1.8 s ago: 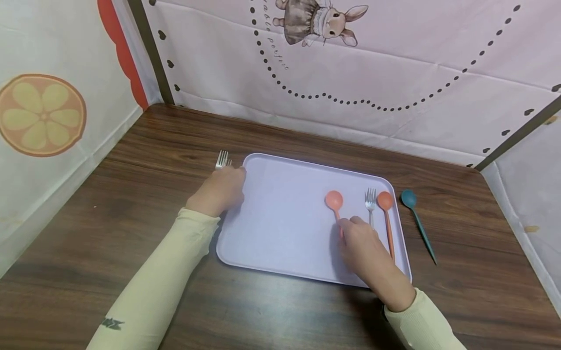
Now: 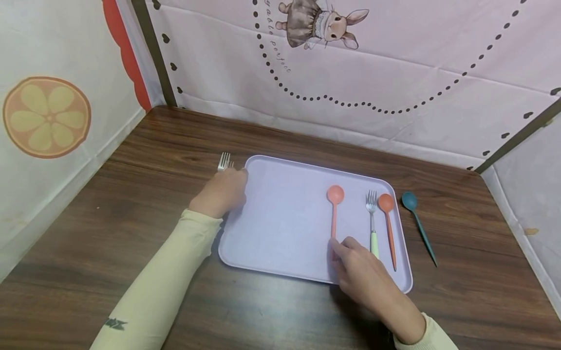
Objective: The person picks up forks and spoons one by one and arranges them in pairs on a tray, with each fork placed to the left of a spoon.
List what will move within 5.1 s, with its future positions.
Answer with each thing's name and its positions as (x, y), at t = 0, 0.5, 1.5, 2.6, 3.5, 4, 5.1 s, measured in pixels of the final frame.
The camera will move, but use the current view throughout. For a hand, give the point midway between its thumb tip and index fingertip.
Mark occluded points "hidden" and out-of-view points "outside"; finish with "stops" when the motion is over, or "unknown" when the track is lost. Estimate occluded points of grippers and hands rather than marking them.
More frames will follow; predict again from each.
right hand: (322, 256) (322, 256) (346, 248) (372, 235) (395, 231) (403, 230) (424, 235)

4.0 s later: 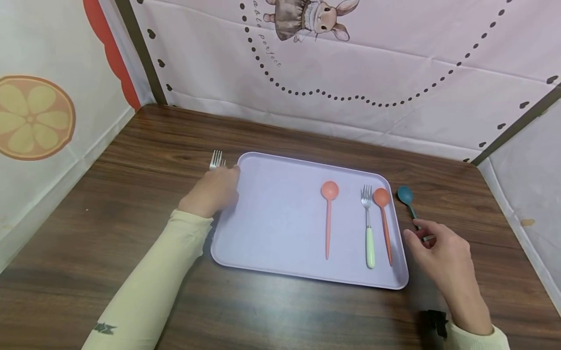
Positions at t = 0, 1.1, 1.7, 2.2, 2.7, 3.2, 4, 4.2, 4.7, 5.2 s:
teal plastic spoon: (414, 215) (414, 215) (414, 215) (420, 223) (418, 224) (414, 228) (422, 230) (424, 228) (424, 223) (419, 218)
right hand: (398, 225) (419, 230) (416, 238) (416, 243) (417, 245) (410, 255) (410, 248) (411, 245) (412, 238) (407, 234)

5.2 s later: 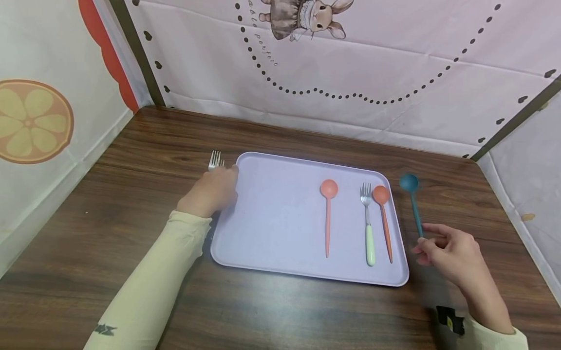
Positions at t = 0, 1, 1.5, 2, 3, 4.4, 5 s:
teal plastic spoon: (416, 214) (407, 210) (398, 211) (394, 211) (381, 211) (360, 213) (348, 215)
right hand: (407, 231) (399, 229) (392, 229) (388, 229) (376, 231) (359, 235) (347, 238)

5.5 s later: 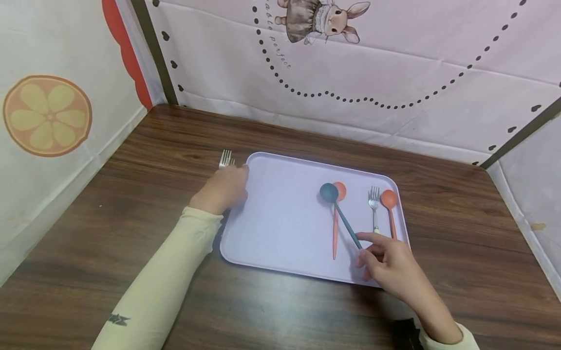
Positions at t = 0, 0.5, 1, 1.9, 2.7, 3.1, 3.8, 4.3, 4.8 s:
teal plastic spoon: (345, 220) (337, 223) (329, 226) (308, 224) (283, 220) (281, 220) (276, 215) (273, 209) (273, 209)
right hand: (347, 243) (341, 244) (332, 246) (305, 245) (274, 248) (265, 256) (256, 256) (251, 248) (256, 238)

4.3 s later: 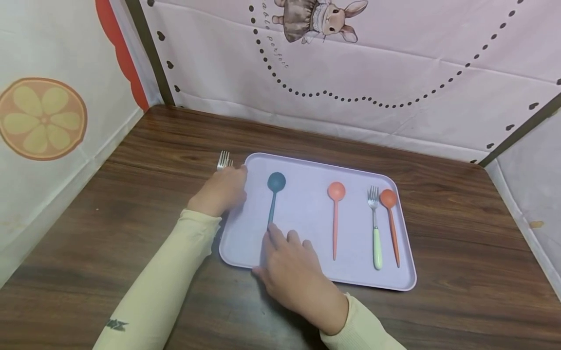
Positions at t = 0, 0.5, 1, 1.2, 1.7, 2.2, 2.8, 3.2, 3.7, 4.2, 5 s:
right hand: (250, 251) (255, 240) (291, 220) (309, 212) (345, 197) (362, 191) (381, 197) (388, 197) (388, 207) (388, 213) (392, 214)

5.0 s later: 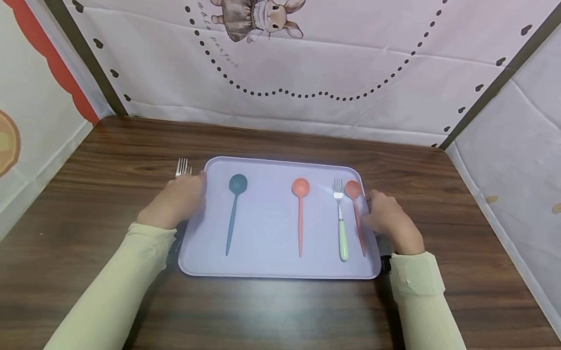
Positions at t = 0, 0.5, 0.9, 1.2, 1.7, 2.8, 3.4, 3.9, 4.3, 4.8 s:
metal fork with pale green handle: hidden hidden (203, 213) (203, 213) (203, 213) (203, 213) (218, 197) (194, 204) (193, 208) (205, 216)
left hand: (193, 184) (195, 186) (196, 181) (189, 178) (184, 182) (174, 207) (174, 215) (171, 210) (175, 209) (181, 211)

